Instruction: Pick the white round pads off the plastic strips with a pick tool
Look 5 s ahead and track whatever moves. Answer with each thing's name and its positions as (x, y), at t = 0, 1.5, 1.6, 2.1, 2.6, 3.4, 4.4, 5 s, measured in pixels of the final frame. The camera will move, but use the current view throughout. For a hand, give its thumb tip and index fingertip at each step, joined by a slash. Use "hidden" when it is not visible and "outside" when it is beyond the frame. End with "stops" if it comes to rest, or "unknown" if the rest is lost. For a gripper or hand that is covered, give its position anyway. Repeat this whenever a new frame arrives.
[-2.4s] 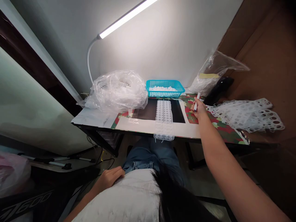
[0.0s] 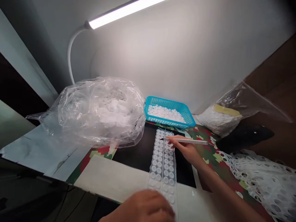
white pick tool: (186, 141) (173, 141) (175, 143) (176, 145) (174, 145) (177, 141) (176, 145) (177, 140)
right hand: (172, 140)/(168, 139) (164, 136)/(158, 129) (164, 137)/(158, 130) (165, 137)/(159, 133) (165, 138)/(159, 132) (166, 134)/(158, 129) (164, 137)/(157, 130) (166, 133)/(161, 126)

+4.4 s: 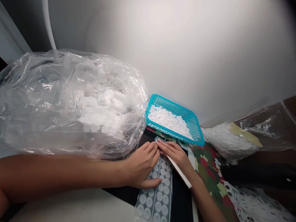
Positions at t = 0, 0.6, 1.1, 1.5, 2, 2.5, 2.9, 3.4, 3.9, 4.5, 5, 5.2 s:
white pick tool: (178, 169) (181, 164) (188, 156) (182, 158) (184, 160) (183, 164) (191, 164) (201, 164) (188, 163) (185, 166) (181, 173) (179, 171)
left hand: (162, 180)/(159, 154) (162, 180)/(160, 157) (162, 181)/(160, 154) (163, 180)/(161, 154) (162, 180)/(160, 155) (162, 180)/(160, 154) (162, 180)/(160, 152) (162, 180)/(162, 152) (162, 181)/(166, 154) stops
right hand: (163, 152)/(156, 142) (168, 149)/(163, 138) (170, 149)/(163, 142) (168, 151)/(161, 143) (169, 152)/(161, 144) (167, 150)/(161, 140) (177, 148)/(171, 138) (185, 147)/(183, 137) (172, 154)/(165, 147) (170, 155)/(163, 147) (166, 155)/(159, 145) (166, 153)/(160, 144)

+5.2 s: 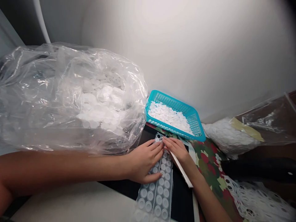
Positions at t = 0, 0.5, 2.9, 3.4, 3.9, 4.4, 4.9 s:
white pick tool: (179, 166) (183, 158) (207, 150) (207, 151) (196, 155) (194, 163) (187, 174)
right hand: (166, 149)/(160, 140) (171, 144)/(166, 135) (196, 138)/(190, 130) (196, 138)/(190, 130) (181, 147)/(174, 140) (177, 152)/(170, 142) (174, 153)/(165, 144)

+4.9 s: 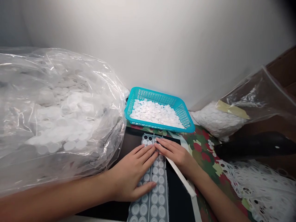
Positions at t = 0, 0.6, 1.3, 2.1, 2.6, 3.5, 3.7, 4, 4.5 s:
white pick tool: (179, 174) (187, 157) (191, 156) (192, 156) (183, 173) (212, 161) (209, 152) (198, 161) (195, 163)
left hand: (155, 187)/(161, 154) (154, 187)/(162, 154) (154, 188)/(162, 155) (155, 188)/(162, 155) (155, 189)/(161, 156) (156, 190)/(162, 156) (155, 191)/(164, 159) (154, 191)/(165, 163) (156, 193)/(166, 162)
right hand: (164, 153)/(154, 145) (172, 144)/(164, 136) (173, 150)/(163, 143) (173, 151)/(163, 144) (167, 153)/(158, 145) (186, 143)/(180, 133) (190, 136)/(186, 125) (177, 153)/(168, 145) (174, 157)/(166, 153)

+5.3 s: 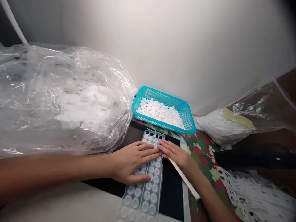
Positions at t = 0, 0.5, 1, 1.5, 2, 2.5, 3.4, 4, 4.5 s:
white pick tool: (183, 176) (188, 162) (180, 170) (184, 161) (175, 173) (190, 160) (176, 157) (170, 166) (196, 151)
left hand: (151, 181)/(164, 155) (150, 181)/(165, 155) (150, 181)/(163, 155) (151, 181)/(163, 155) (150, 181)/(161, 156) (149, 182)/(162, 156) (148, 176)/(151, 160) (149, 176)/(152, 156) (148, 178)/(151, 155)
right hand: (165, 155)/(157, 146) (173, 147)/(166, 139) (164, 153)/(156, 143) (166, 152)/(156, 143) (162, 153)/(153, 144) (174, 146)/(169, 134) (159, 150)/(150, 141) (159, 147)/(149, 138) (178, 134)/(172, 122)

